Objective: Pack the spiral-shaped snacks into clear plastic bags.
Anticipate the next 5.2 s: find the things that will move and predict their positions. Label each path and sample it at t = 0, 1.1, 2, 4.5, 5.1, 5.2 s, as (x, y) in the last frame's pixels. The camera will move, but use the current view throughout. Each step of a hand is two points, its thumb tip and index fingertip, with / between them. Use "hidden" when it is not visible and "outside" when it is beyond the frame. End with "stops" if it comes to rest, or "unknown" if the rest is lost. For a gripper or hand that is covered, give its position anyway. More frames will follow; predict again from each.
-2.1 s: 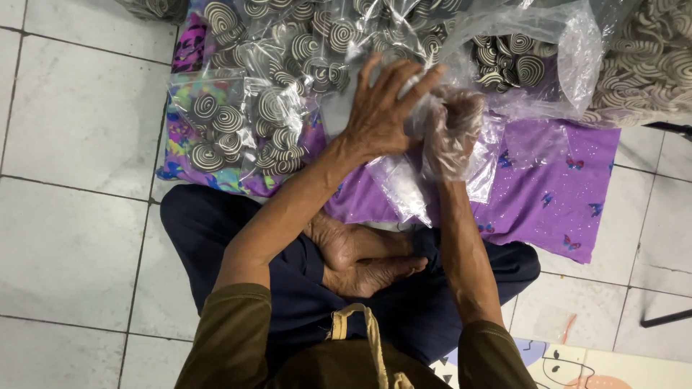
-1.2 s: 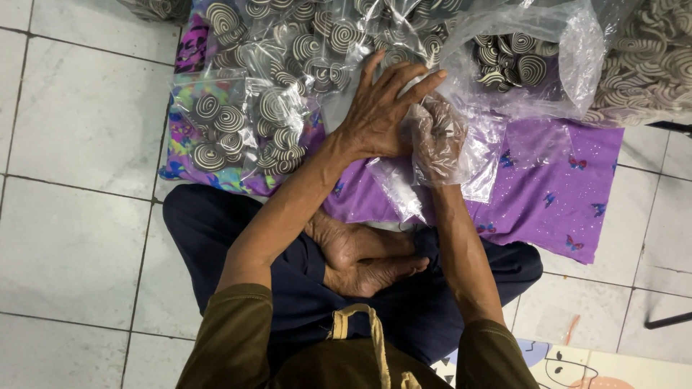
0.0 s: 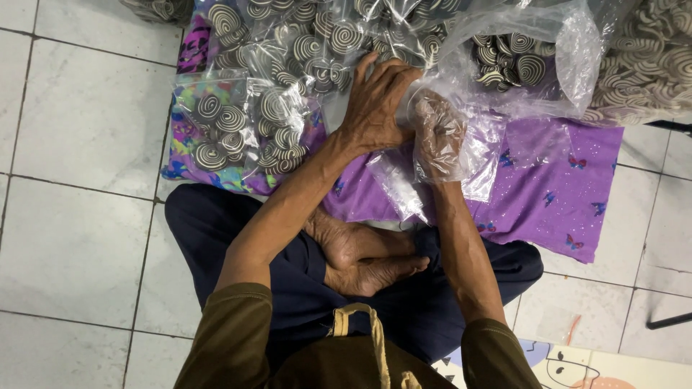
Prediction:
small clear zip bag: (419, 106) (417, 86) (425, 97) (419, 105) (417, 99) (419, 96)
left hand: (409, 125)/(418, 73) (426, 94)/(411, 57) (437, 124)/(427, 64) (437, 115)/(431, 62) (429, 143)/(425, 55) (438, 128)/(422, 52)
right hand: (423, 101)/(413, 101) (496, 99)/(475, 93) (486, 33)/(505, 38) (417, 114)/(417, 96) (443, 122)/(448, 101) (439, 118)/(444, 89)

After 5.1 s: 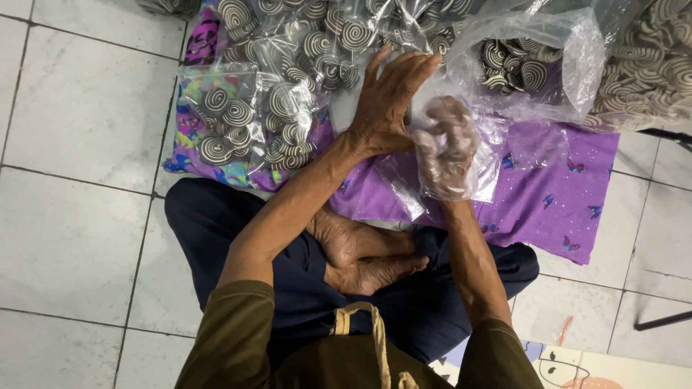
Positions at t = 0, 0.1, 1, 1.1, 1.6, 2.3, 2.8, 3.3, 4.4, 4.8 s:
dark spiral snack: hidden hidden hidden hidden hidden hidden hidden hidden (484, 84) (483, 100)
left hand: (433, 149)/(432, 63) (442, 135)/(429, 60) (443, 126)/(433, 66) stops
right hand: (449, 130)/(455, 110) (446, 126)/(451, 98) (487, 69)/(510, 45) (492, 65)/(518, 39) (491, 58)/(512, 43) (493, 58)/(501, 50) (498, 65)/(495, 63) (510, 63)/(514, 54) (500, 81)/(498, 84) (503, 89)/(504, 109)

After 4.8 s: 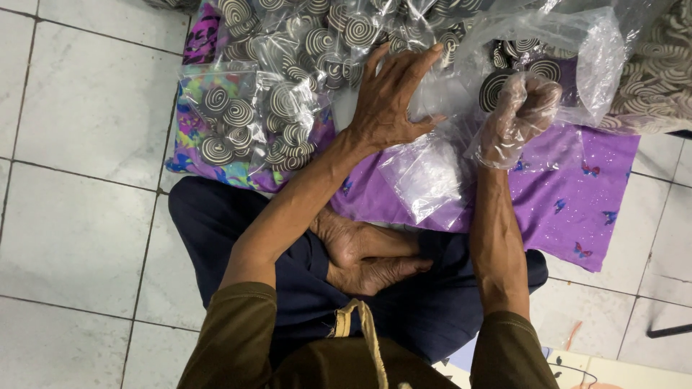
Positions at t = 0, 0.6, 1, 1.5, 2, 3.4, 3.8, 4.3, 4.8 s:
dark spiral snack: (495, 91) (475, 82) (475, 83) (472, 88) (454, 118) (452, 127) stops
left hand: (448, 117)/(435, 52) (445, 117)/(436, 53) (443, 118)/(438, 56) (441, 123)/(438, 58) (439, 122)/(439, 59) (441, 120)/(441, 63) (446, 123)/(439, 62) (435, 123)/(443, 69) (446, 129)/(448, 73)
right hand: (516, 78)/(517, 100) (490, 76)/(492, 88) (485, 77)/(484, 96) (496, 78)/(487, 110) (482, 80)/(467, 89) (502, 46)/(527, 48) (505, 45)/(512, 50) (497, 46)/(527, 54) (529, 55)/(526, 58)

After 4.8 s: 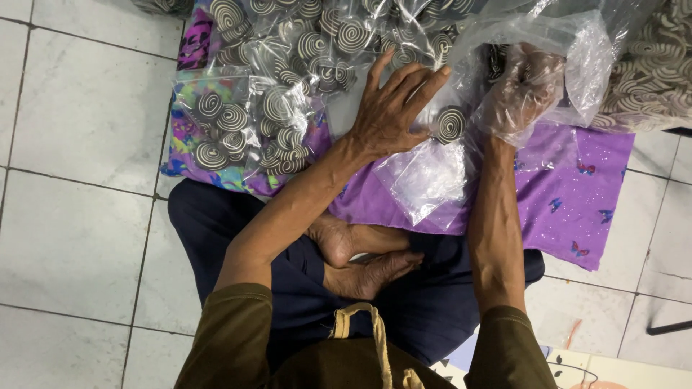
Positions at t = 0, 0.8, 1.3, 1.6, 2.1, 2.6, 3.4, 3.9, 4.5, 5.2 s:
small clear zip bag: (430, 99) (427, 93) (422, 95) (419, 92) (417, 88) (416, 91) (417, 90) (439, 76) (420, 72) (423, 84)
dark spiral snack: hidden (463, 91) (419, 99) (414, 96) (408, 102) (410, 105) (413, 110) (442, 96) (427, 86) (426, 82)
left hand: (444, 127)/(445, 70) (446, 124)/(432, 53) (445, 117)/(427, 52) (446, 114)/(421, 48) (446, 119)/(417, 45) (448, 121)/(425, 49) (445, 125)/(434, 52) (407, 72)/(389, 28) (387, 60)/(374, 20) (454, 138)/(439, 58)
right hand: (525, 52)/(522, 54) (478, 82)/(470, 92) (469, 94)/(445, 79) (448, 96)/(447, 98) (424, 107)/(429, 89) (417, 106)/(421, 87) (423, 101)/(416, 85) (486, 96)/(474, 107) (456, 86)/(443, 91) (447, 99)/(430, 75)

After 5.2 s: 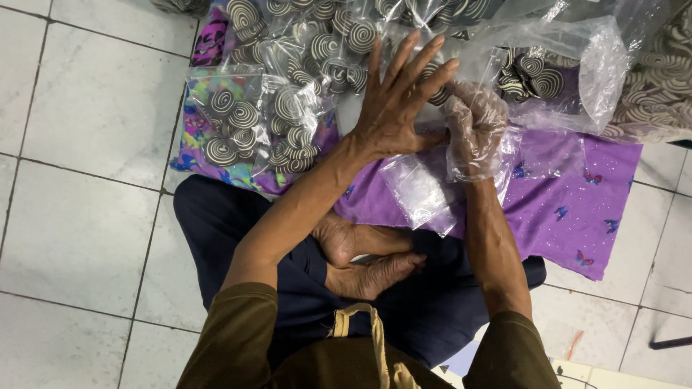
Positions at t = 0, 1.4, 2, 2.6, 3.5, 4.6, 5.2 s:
small clear zip bag: (432, 89) (427, 100) (434, 104) (430, 106) (423, 93) (421, 98) (425, 106)
dark spiral snack: (436, 86) hidden (420, 110) (414, 113) (405, 102) (403, 106) hidden
left hand: (460, 143)/(448, 63) (453, 130)/(445, 66) (443, 130)/(449, 71) (448, 133)/(444, 71) (442, 122)/(413, 46) (446, 142)/(413, 53) (431, 150)/(426, 64)
right hand: (456, 102)/(441, 80) (455, 113)/(444, 107) (517, 51)/(528, 74) (496, 48)/(511, 58) (531, 75)/(524, 77) (441, 104)/(449, 83) (433, 137)/(451, 95)

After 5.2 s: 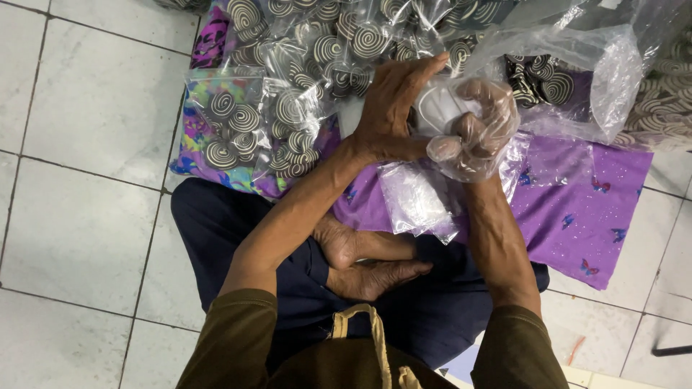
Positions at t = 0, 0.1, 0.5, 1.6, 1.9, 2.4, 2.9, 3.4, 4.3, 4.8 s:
small clear zip bag: (435, 106) (437, 108) (437, 100) (440, 100) (439, 98) (435, 94) (432, 87) (429, 91) (439, 87) (431, 90)
dark spiral snack: hidden hidden hidden hidden hidden (529, 87) (502, 96) (474, 96) (428, 95) hidden
left hand: (439, 150)/(437, 62) (444, 148)/(437, 65) (455, 127)/(438, 59) (459, 128)/(442, 60) (460, 141)/(432, 57) (456, 121)/(431, 53) (458, 111)/(423, 49) (450, 112)/(422, 50) (455, 133)/(431, 51) (456, 118)/(437, 55)
right hand: (442, 138)/(462, 94) (456, 139)/(473, 107) (538, 57)/(535, 74) (544, 52)/(539, 65) (552, 62)/(554, 65) (533, 66)/(533, 67) (511, 118)/(517, 91) (457, 104)/(453, 94) (477, 92)/(463, 90) (457, 96)/(441, 100)

